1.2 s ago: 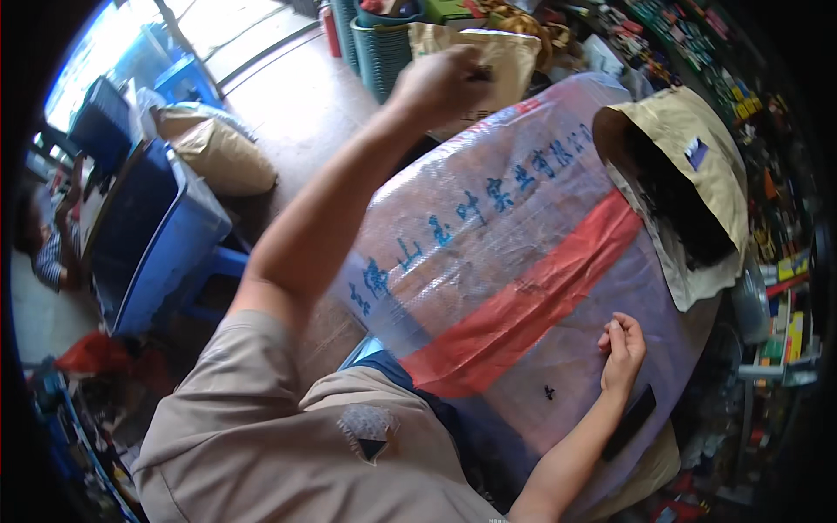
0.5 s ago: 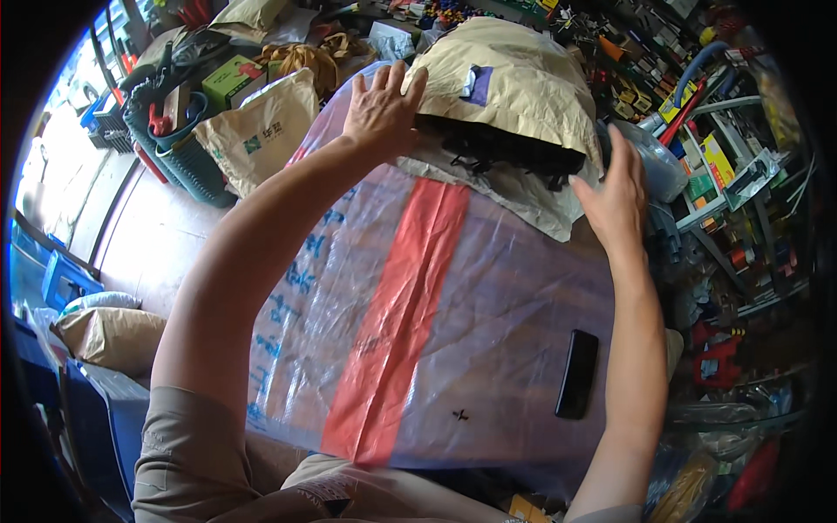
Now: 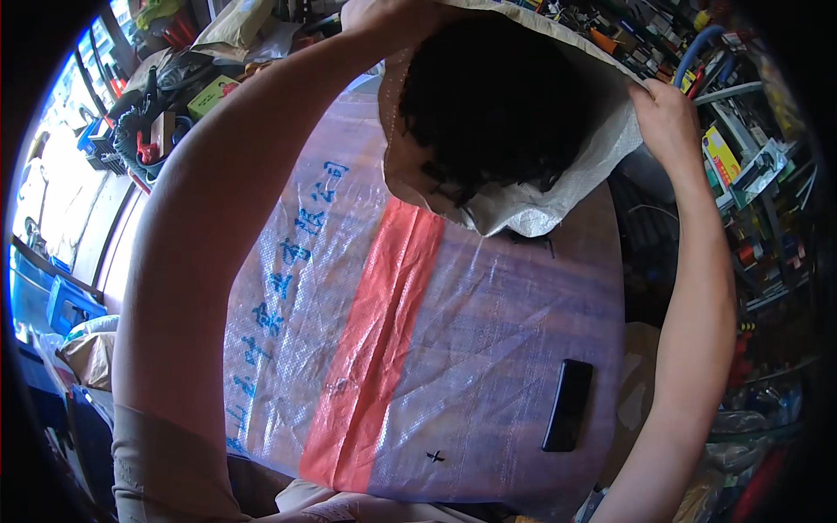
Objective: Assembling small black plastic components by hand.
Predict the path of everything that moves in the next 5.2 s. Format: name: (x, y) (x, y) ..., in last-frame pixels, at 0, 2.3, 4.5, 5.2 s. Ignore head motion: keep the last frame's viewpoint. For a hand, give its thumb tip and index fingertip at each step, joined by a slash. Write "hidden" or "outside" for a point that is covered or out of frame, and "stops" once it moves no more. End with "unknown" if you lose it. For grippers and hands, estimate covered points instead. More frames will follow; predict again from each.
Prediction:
large brown paper sack: (510, 118) (525, 95) (533, 130) (541, 128)
left hand: (423, 25)/(419, 22) outside outside outside
right hand: (629, 80)/(639, 95) (727, 65)/(705, 51) (742, 173)/(717, 146) (747, 152)/(726, 132)

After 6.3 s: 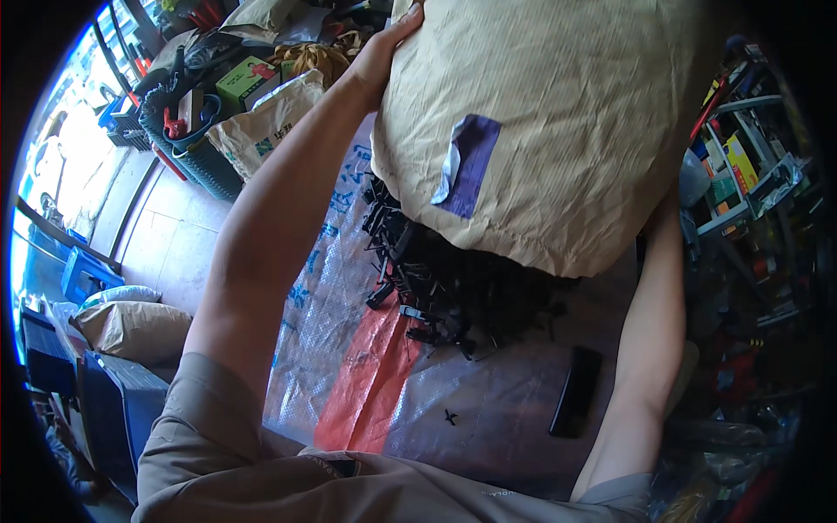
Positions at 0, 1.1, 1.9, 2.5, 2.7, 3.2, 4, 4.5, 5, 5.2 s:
large brown paper sack: (543, 124) (536, 122) (515, 79) (511, 75) (502, 71) (501, 94) (492, 185) stops
pile of black plastic parts: (464, 288) (481, 268) (478, 242) (483, 233) (478, 228) (483, 254) (463, 296) (453, 300) stops
small black plastic clip: hidden hidden hidden hidden hidden hidden hidden hidden (509, 402) (491, 389)
left hand: (412, 11)/(459, 13) (429, 38)/(461, 47) (422, 61)/(441, 69) (414, 75)/(427, 76) (383, 78)/(401, 86) (367, 179)/(366, 168) (373, 247)/(359, 209) (365, 321)/(361, 295) (391, 383)/(398, 366) (404, 393)/(413, 373)
right hand: (671, 126)/(648, 118) (667, 121)/(651, 124) (623, 134)/(603, 135) (619, 149)/(601, 153) (620, 159)/(602, 164) (610, 246)/(609, 231) (547, 317)/(574, 285) (472, 373)/(491, 361) (505, 408)/(506, 396) (498, 398)/(490, 381)

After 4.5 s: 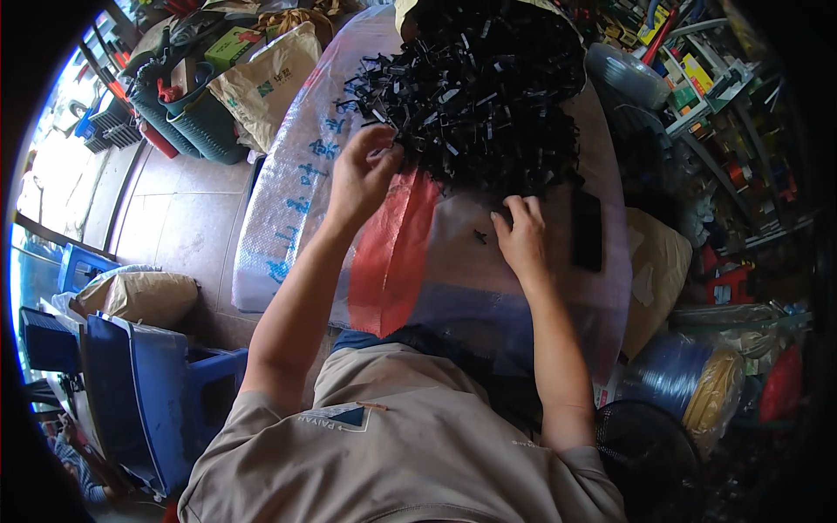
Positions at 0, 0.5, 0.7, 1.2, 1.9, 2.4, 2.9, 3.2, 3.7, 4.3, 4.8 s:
small black plastic clip: hidden (534, 212) (516, 183) (499, 182) (488, 196) (490, 203) (491, 231) (474, 263) (491, 214) hidden hidden
small black plastic clip: hidden hidden hidden hidden hidden hidden (485, 211) (485, 211) (492, 214) (502, 219) (491, 223)
left hand: (397, 149)/(391, 133) (423, 212)/(427, 198) (440, 199)/(446, 181) (492, 194)/(489, 166) (477, 202)/(480, 193) (473, 188)/(479, 199) (485, 247)/(482, 227) (474, 277)/(479, 254) (494, 227)/(493, 197) (496, 228)/(497, 217) (482, 227)/(484, 215)
right hand: (492, 216)/(507, 201) (532, 221)/(529, 207) (524, 190)/(514, 179) (516, 159)/(507, 166) (496, 199)/(491, 187) (497, 215)/(495, 203) (499, 242)/(501, 240) (485, 275)/(489, 265) (508, 243)/(509, 237) (508, 229)/(508, 219) (500, 228)/(498, 217)

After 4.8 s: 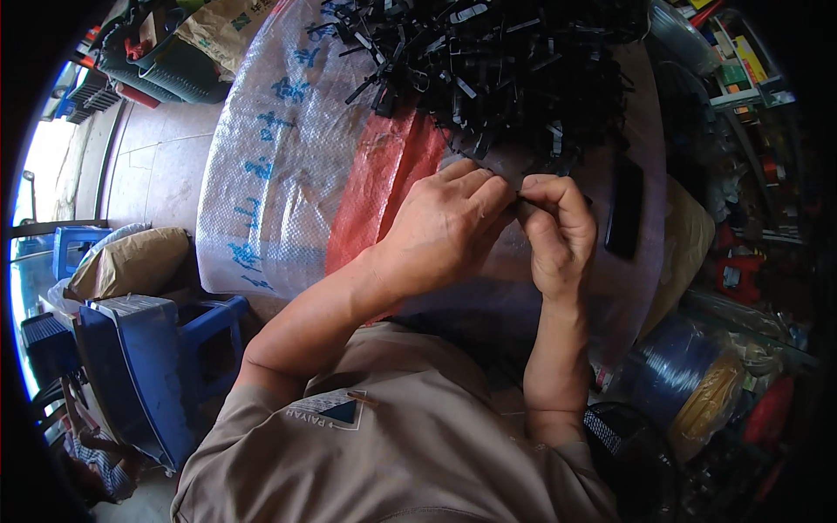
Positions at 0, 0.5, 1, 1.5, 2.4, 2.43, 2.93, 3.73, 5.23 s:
small black plastic clip: (515, 203) (495, 217) (465, 244) (457, 232) (457, 225) (457, 226) (413, 202) hidden hidden
small black plastic clip: (480, 183) (480, 183) (480, 183) (480, 183) (480, 183) (480, 183) (492, 184) (515, 185) (492, 233)
left hand: (502, 205)/(506, 191) (483, 224)/(498, 195) (465, 258)/(482, 228) (459, 247)/(471, 224) (451, 241)/(471, 201) (451, 242)/(470, 202) (417, 168)/(429, 173) (511, 215)/(499, 176) (482, 252)/(487, 220)
right hand: (525, 208)/(525, 194) (510, 228)/(512, 225) (478, 254)/(479, 252) (473, 248)/(470, 245) (467, 235)/(470, 234) (466, 236)/(469, 235) (483, 197)/(466, 183) (544, 195)/(532, 170) (500, 243)/(497, 240)

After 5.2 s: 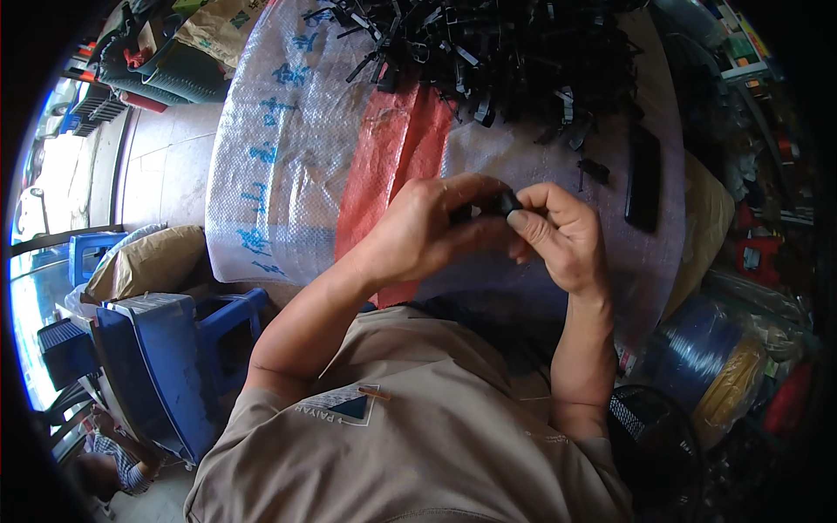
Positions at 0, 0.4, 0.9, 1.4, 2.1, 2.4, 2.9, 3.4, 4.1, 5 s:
small black plastic clip: (506, 204) (474, 207) (437, 134) hidden hidden hidden hidden hidden hidden hidden
small black plastic clip: (594, 170) (594, 170) (594, 170) (524, 173) (516, 169) (512, 181) (471, 162) hidden hidden hidden
small black plastic clip: hidden hidden hidden hidden hidden hidden hidden hidden (507, 138) (506, 196)
left hand: (496, 223)/(501, 190) (466, 219)/(477, 191) (403, 106)/(442, 96) (495, 179)/(496, 155) (505, 178)/(505, 168) (490, 164)/(497, 180) (466, 178)/(476, 144) (191, 57)/(196, 54) (508, 179)/(505, 123) (482, 191)/(489, 191)
right hand: (515, 214)/(512, 211) (491, 220)/(494, 204) (596, 207)/(605, 178) (558, 176)/(549, 163) (529, 170)/(520, 152) (525, 189)/(518, 182) (487, 172)/(490, 172) (527, 132)/(524, 122) (542, 127)/(529, 118) (514, 208)/(508, 192)

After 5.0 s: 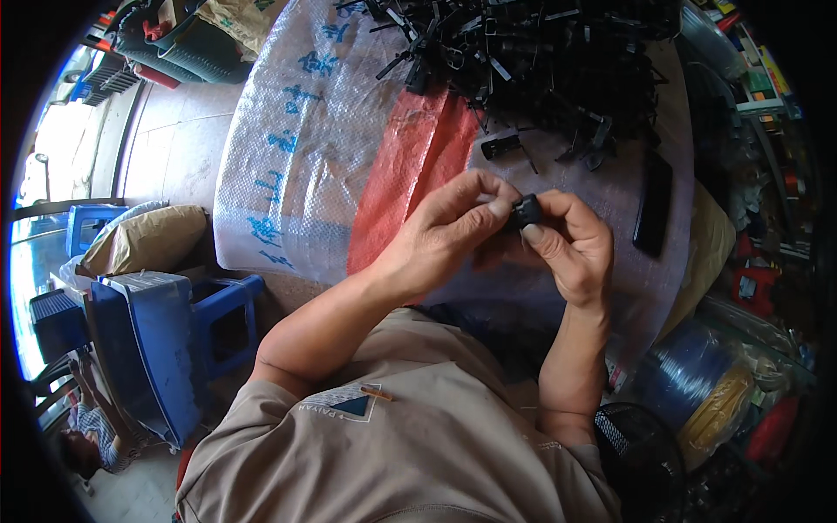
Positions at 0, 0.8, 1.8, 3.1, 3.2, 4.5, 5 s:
small black plastic clip: (524, 212) (412, 173) hidden hidden hidden hidden hidden
small black plastic clip: (501, 146) hidden (509, 172) (512, 192) (511, 195) hidden hidden
small black plastic clip: hidden hidden hidden hidden hidden (527, 150) (528, 183)
left hand: (503, 205)/(509, 205) (416, 141)/(428, 144) (497, 203)/(469, 127) (495, 189)/(504, 183) (495, 187)/(505, 184) (525, 152)/(528, 133) (518, 203)/(530, 164)
right hand: (532, 224)/(527, 208) (502, 159)/(491, 150) (537, 138)/(525, 155) (523, 202)/(520, 188) (522, 204)/(520, 191) (541, 197)/(532, 193) (538, 196)/(540, 197)

